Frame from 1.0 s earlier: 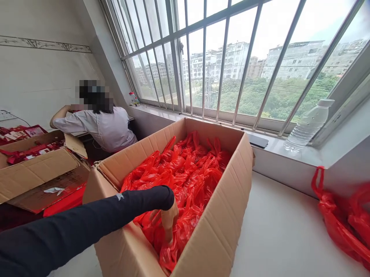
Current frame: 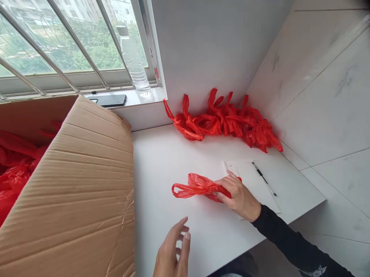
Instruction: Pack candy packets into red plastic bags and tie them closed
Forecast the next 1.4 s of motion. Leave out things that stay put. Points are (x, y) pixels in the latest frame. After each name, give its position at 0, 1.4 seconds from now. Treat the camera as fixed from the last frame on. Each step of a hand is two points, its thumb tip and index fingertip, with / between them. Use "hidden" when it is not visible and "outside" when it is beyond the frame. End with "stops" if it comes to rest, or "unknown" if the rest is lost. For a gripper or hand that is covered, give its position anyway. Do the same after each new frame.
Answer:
red plastic bag of candy: (207, 187) (196, 212)
left hand: (188, 235)/(189, 222) (178, 224)/(177, 206)
right hand: (218, 191)/(212, 189) (215, 212)/(214, 200)

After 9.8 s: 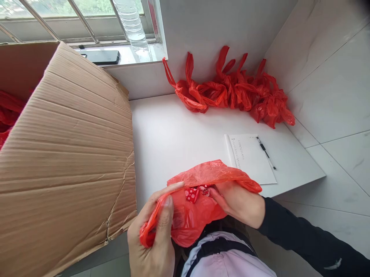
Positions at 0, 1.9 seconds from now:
red plastic bag of candy: (197, 202) (230, 188)
left hand: (173, 196)/(178, 184) (118, 201)/(149, 218)
right hand: (207, 187)/(210, 184) (293, 157)/(278, 159)

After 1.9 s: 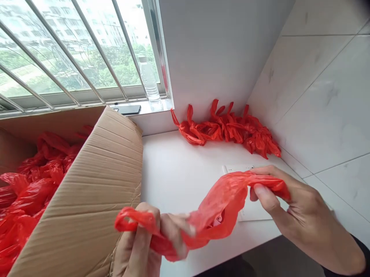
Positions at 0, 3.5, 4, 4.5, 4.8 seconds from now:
red plastic bag of candy: (214, 212) (11, 164) (35, 150) stops
knotted red plastic bag of candy: (191, 133) (191, 133) (191, 133) (189, 142) (191, 179)
left hand: (147, 216)/(162, 232) outside unknown

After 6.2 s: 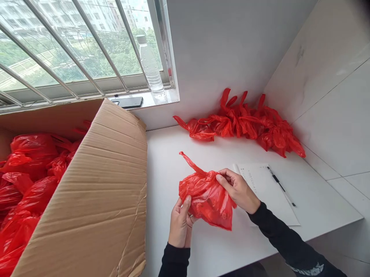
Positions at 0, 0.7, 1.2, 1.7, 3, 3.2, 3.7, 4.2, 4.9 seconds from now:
knotted red plastic bag of candy: (205, 198) (205, 194) (202, 194) (202, 199) (207, 204) (207, 205) (208, 205) (206, 203) (197, 200)
left hand: (192, 196)/(193, 189) (199, 201)/(193, 189) (201, 203)/(193, 190) (194, 198)/(193, 192) (201, 207)/(198, 193) (212, 215)/(204, 195) (214, 222)/(204, 197) (208, 220)/(200, 198) (188, 202)/(194, 194)
right hand: (217, 176)/(216, 180) (222, 183)/(218, 171) (217, 199)/(214, 176) (215, 202)/(211, 181) (216, 190)/(217, 186) (217, 191)/(217, 186) (216, 194)/(217, 183) (216, 200)/(217, 181) (207, 245)/(192, 240)

